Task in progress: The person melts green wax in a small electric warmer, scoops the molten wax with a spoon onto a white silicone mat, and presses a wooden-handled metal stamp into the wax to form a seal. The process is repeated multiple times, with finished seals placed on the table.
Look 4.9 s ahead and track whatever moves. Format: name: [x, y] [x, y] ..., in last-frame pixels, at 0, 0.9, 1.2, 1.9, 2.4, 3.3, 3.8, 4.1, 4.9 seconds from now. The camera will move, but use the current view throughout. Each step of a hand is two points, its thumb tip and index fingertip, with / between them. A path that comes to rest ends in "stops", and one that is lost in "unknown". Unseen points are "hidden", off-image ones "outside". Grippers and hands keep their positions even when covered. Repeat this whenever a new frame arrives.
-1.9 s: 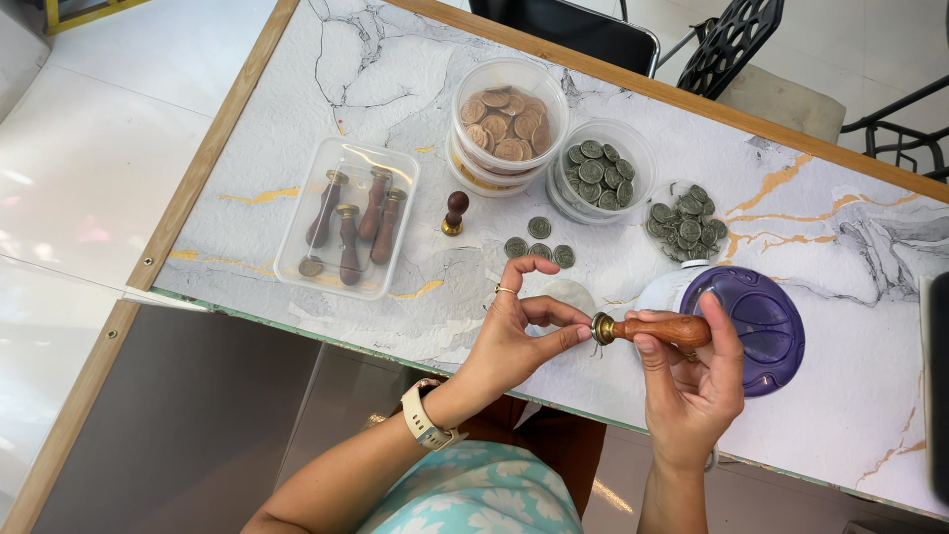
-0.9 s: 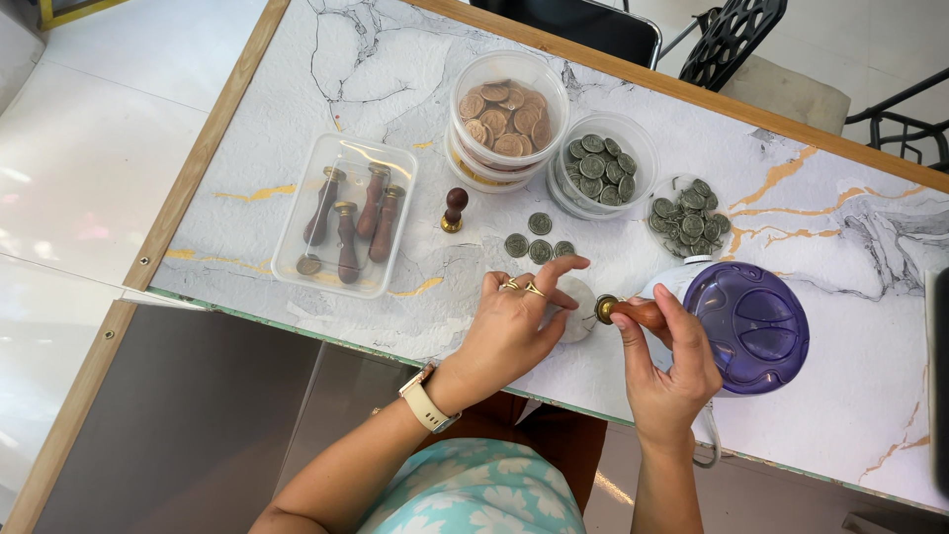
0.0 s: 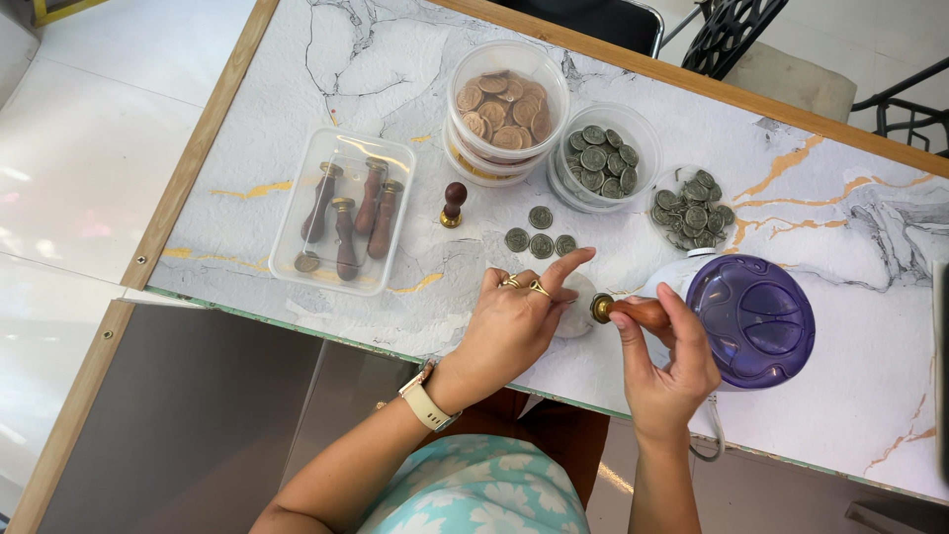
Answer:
brass wax stamp with light reddish wooden handle: [633, 313] [637, 312] [613, 303] [598, 296] [606, 310] [601, 313] [600, 310] [610, 306] [612, 316]
round green wax seal: [596, 307] [589, 308] [587, 296] [570, 283] [573, 296] [578, 286] [583, 282] [597, 280] [601, 294]
left hand: [560, 302]/[582, 250] [572, 303]/[570, 238] [526, 297]/[578, 249] [561, 324]/[586, 282] [561, 296]/[543, 236] [567, 294]/[546, 229] [573, 293]/[553, 237] [595, 320]/[598, 265] [655, 236]/[675, 187]
right hand: [621, 315]/[668, 291] [627, 318]/[680, 287] [609, 308]/[625, 282] [593, 291]/[605, 256] [612, 325]/[624, 314] [611, 329]/[616, 352] [601, 333]/[609, 357] [606, 332]/[602, 359] [616, 340]/[614, 368]

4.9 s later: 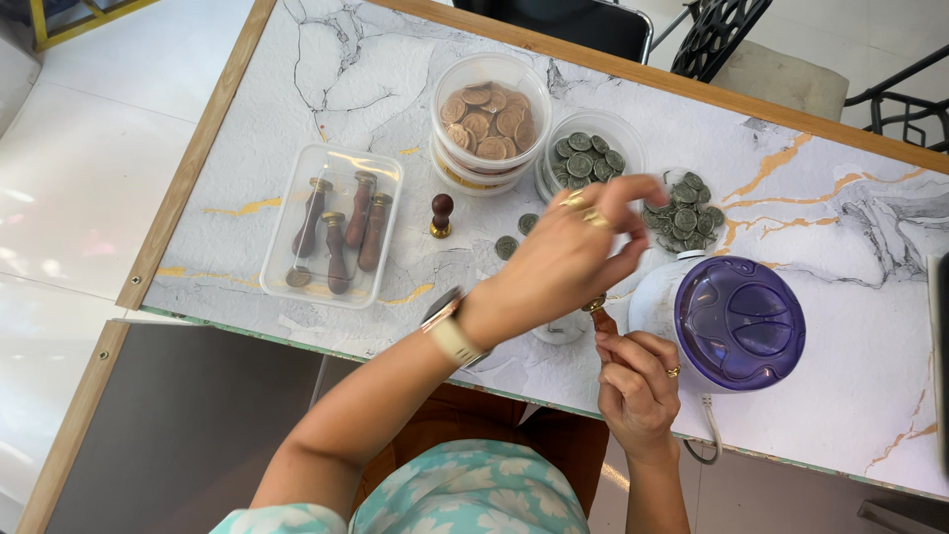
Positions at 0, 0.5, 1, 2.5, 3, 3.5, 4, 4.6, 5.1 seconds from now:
brass wax stamp with light reddish wooden handle: [603, 322] [619, 324] [617, 325] [647, 327] [641, 326] [640, 319] [687, 306] [604, 266] [615, 260]
round green wax seal: [592, 301] [608, 299] [605, 301] [617, 303] [610, 300] [605, 291] [579, 274] [543, 282] [591, 309]
left hand: [640, 242]/[657, 194] [679, 194]/[769, 159] [654, 219]/[678, 217] [605, 260]/[628, 247] [601, 311]/[599, 259] [595, 300]/[586, 247] [565, 273]/[556, 224] [530, 280]/[540, 229] [577, 308]/[574, 240]
right hand: [608, 346]/[607, 375] [620, 345]/[623, 373] [619, 345]/[621, 372] [652, 343]/[669, 368] [642, 340]/[666, 352] [632, 318]/[661, 314] [685, 303]/[715, 310] [596, 265]/[598, 240] [600, 312]/[605, 296]

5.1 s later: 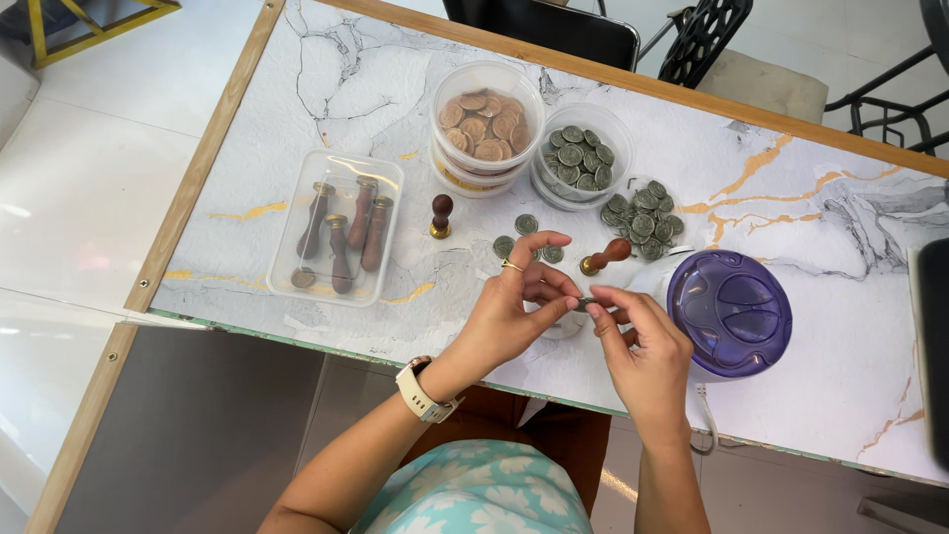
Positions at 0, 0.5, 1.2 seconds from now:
left hand: [570, 303]/[566, 238] [551, 323]/[585, 279] [550, 304]/[568, 264]
right hand: [593, 307]/[597, 291] [688, 210]/[681, 205] [679, 199]/[669, 203]

